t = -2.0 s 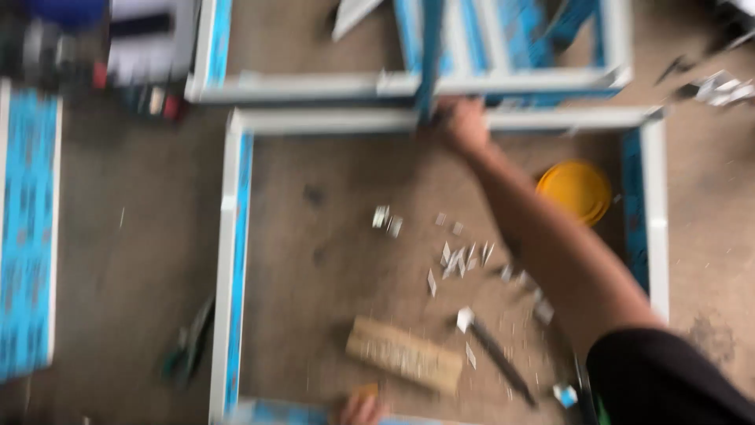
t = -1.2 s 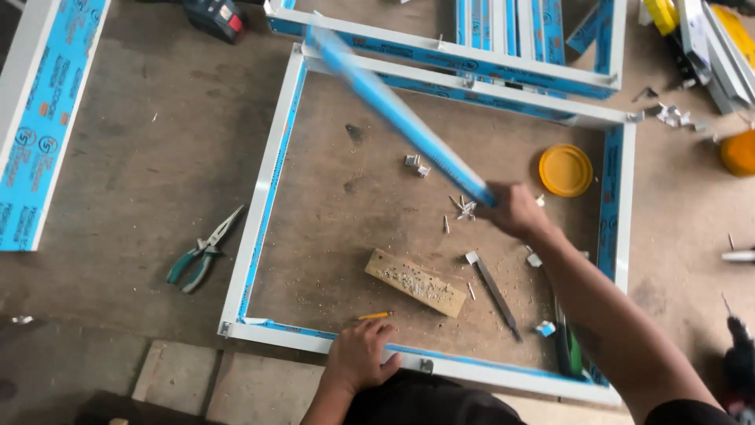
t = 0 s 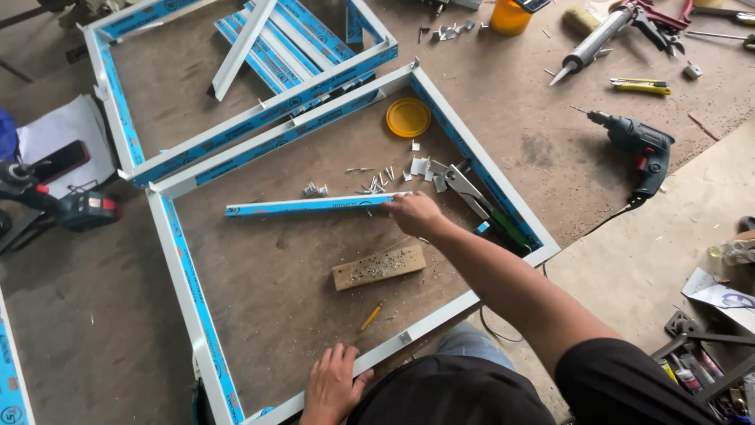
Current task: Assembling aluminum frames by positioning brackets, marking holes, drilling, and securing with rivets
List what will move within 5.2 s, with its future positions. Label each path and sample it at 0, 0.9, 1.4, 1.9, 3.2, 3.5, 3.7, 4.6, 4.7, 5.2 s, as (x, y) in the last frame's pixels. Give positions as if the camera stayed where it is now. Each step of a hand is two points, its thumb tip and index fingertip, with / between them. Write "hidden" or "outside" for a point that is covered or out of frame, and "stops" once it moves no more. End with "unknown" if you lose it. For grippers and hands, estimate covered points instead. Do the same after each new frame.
rectangular aluminum frame: (336, 246) (354, 237) (354, 237) (354, 237) (361, 210) (358, 220) stops
small aluminum angle bracket: (322, 191) (322, 191) (322, 191) (329, 198) (555, 246) (554, 221) (554, 221) (553, 233) (548, 231) (550, 273)
left hand: (373, 369)/(357, 359) (366, 337)/(362, 327) (392, 384)/(391, 371) (385, 331)/(401, 327) (547, 255)/(537, 241) (518, 270)/(509, 255) (504, 282)/(500, 268) (557, 242)/(547, 240) (552, 233)/(545, 236) (547, 267)/(550, 267)
right hand: (397, 210)/(380, 205) (454, 229)/(462, 229) (344, 193)/(343, 190) (339, 193)/(340, 201) (548, 256)/(551, 259) (554, 257)/(556, 255) (567, 245)/(568, 245) (554, 237)/(559, 239) (548, 238)/(553, 241) (536, 287)/(540, 288)

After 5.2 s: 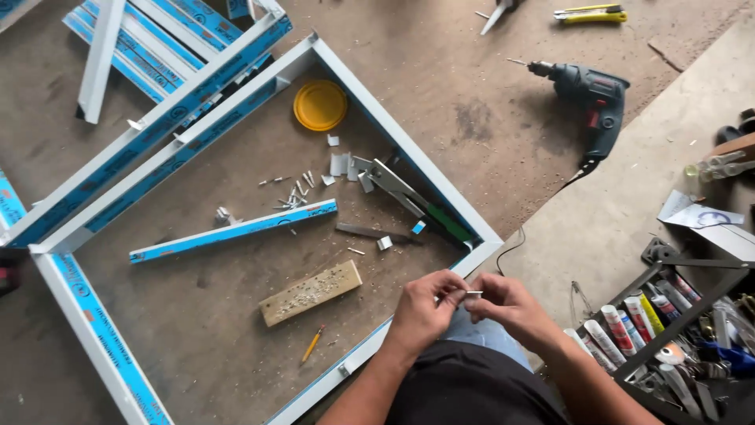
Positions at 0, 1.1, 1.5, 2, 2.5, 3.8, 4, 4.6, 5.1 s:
small aluminum angle bracket: (473, 294) (503, 241) (503, 236) (496, 238) (496, 240) (522, 221) (529, 222) (514, 233) (501, 240)
small angle bracket with blue film: (419, 227) (419, 227) (419, 227) (419, 227) (419, 227) (496, 247) (522, 247) (502, 249) (486, 249)
left hand: (466, 290)/(469, 291) (402, 283)/(401, 273) (370, 271)/(368, 261) (321, 252)/(316, 248) (373, 239)/(368, 230) (507, 251)/(494, 250) (525, 250)/(519, 248) (486, 265)/(472, 248) (498, 276)/(501, 250)
right hand: (463, 306)/(468, 305) (496, 243)/(496, 233) (505, 251)/(490, 226) (499, 250)/(501, 242) (497, 250)/(491, 241) (537, 248)/(508, 220) (539, 252)/(517, 231) (525, 242)/(516, 223) (503, 253)/(493, 235)

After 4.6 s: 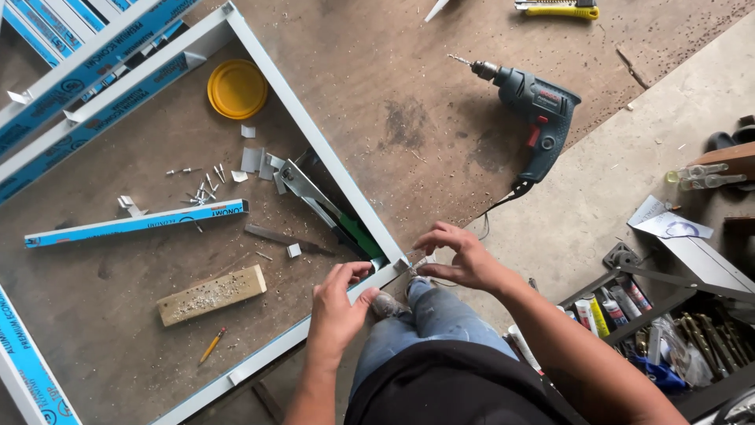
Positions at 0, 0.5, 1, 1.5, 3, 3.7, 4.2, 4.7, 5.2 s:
small angle bracket with blue film: (398, 275) (383, 273) (391, 264) (392, 260) (391, 266) (386, 271) (383, 274) (395, 257) (386, 255)
left hand: (380, 291)/(370, 270) (392, 302)/(397, 277) (396, 295)/(400, 269) (394, 288)/(400, 264) (399, 289)/(399, 273) (396, 293)/(393, 278) (395, 295)/(391, 282) (398, 278)/(404, 265) (392, 277)/(392, 263)
right hand: (418, 274)/(414, 251) (407, 275)/(399, 255) (403, 279)/(397, 262) (404, 273)/(396, 259) (410, 261)/(400, 255) (416, 252)/(404, 250) (416, 251)/(403, 250) (408, 256)/(398, 252) (412, 270)/(408, 261)

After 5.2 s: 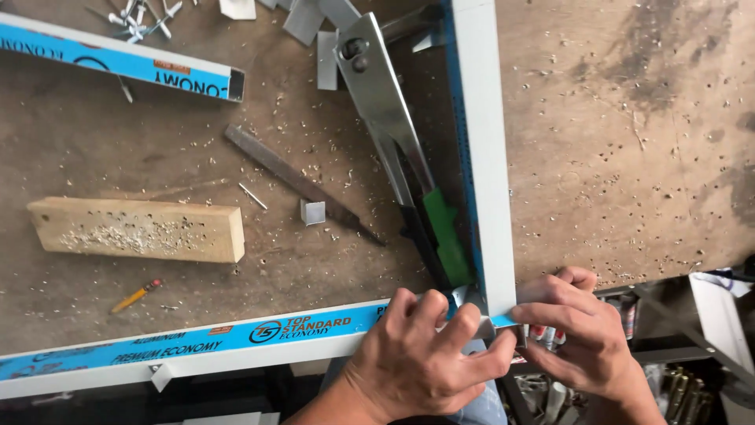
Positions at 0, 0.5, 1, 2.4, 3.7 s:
small aluminum angle bracket: (519, 334) (519, 333) (522, 335) (520, 335) (488, 326)
small angle bracket with blue film: (501, 321) (499, 321) (504, 323) (502, 324) (435, 314)
left hand: (486, 351)/(504, 336) (487, 348)/(502, 336) (485, 347)/(509, 338) (485, 357)/(509, 335) (441, 338)/(452, 326)
right hand: (515, 334)/(514, 318) (512, 336)/(515, 318) (516, 336)/(514, 318) (519, 335)/(513, 319) (542, 335)/(524, 314)

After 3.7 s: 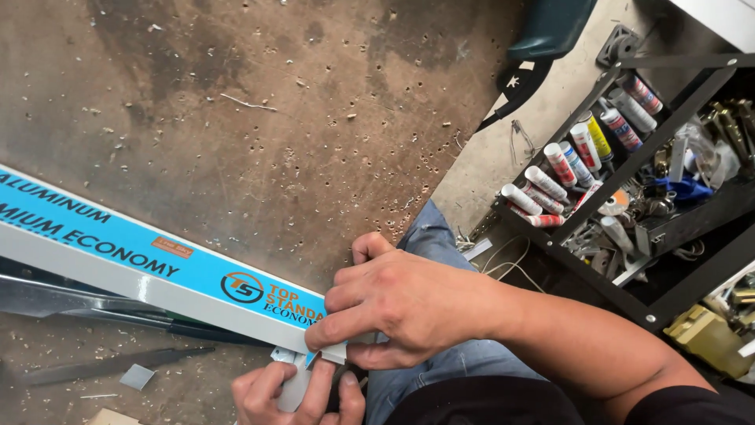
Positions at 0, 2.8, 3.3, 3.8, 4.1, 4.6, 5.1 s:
small aluminum angle bracket: (334, 353) (348, 338) (340, 339) (343, 352) (349, 342) (355, 334) (352, 337)
small angle bracket with blue film: (310, 360) hidden hidden (321, 361) (331, 342) (327, 346) (324, 351)
right hand: (337, 357)/(311, 350) (367, 335)/(342, 330) (368, 335)/(343, 335) (365, 342)/(344, 340) (355, 347)/(348, 341) (374, 332)/(363, 322) (378, 342)/(363, 318)

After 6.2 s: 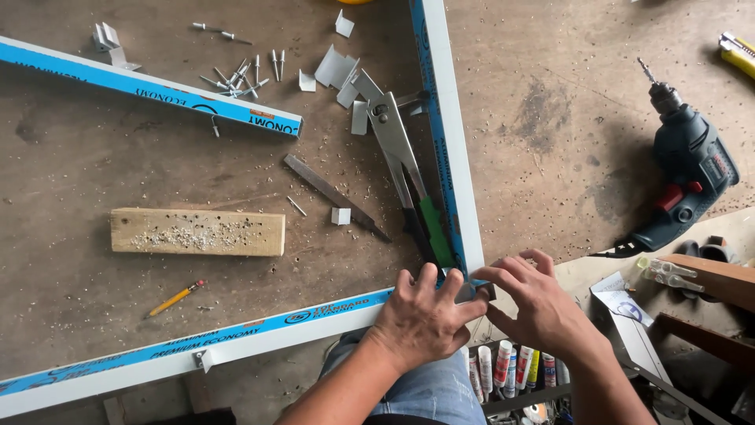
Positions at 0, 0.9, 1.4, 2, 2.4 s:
left hand: (465, 319)/(478, 293) (458, 319)/(478, 290) (464, 318)/(478, 286) (464, 327)/(462, 301) (459, 314)/(483, 284)
right hand: (481, 306)/(473, 279) (506, 317)/(515, 254) (489, 289)/(491, 222) (265, 215)/(263, 198) (190, 280)/(199, 288)

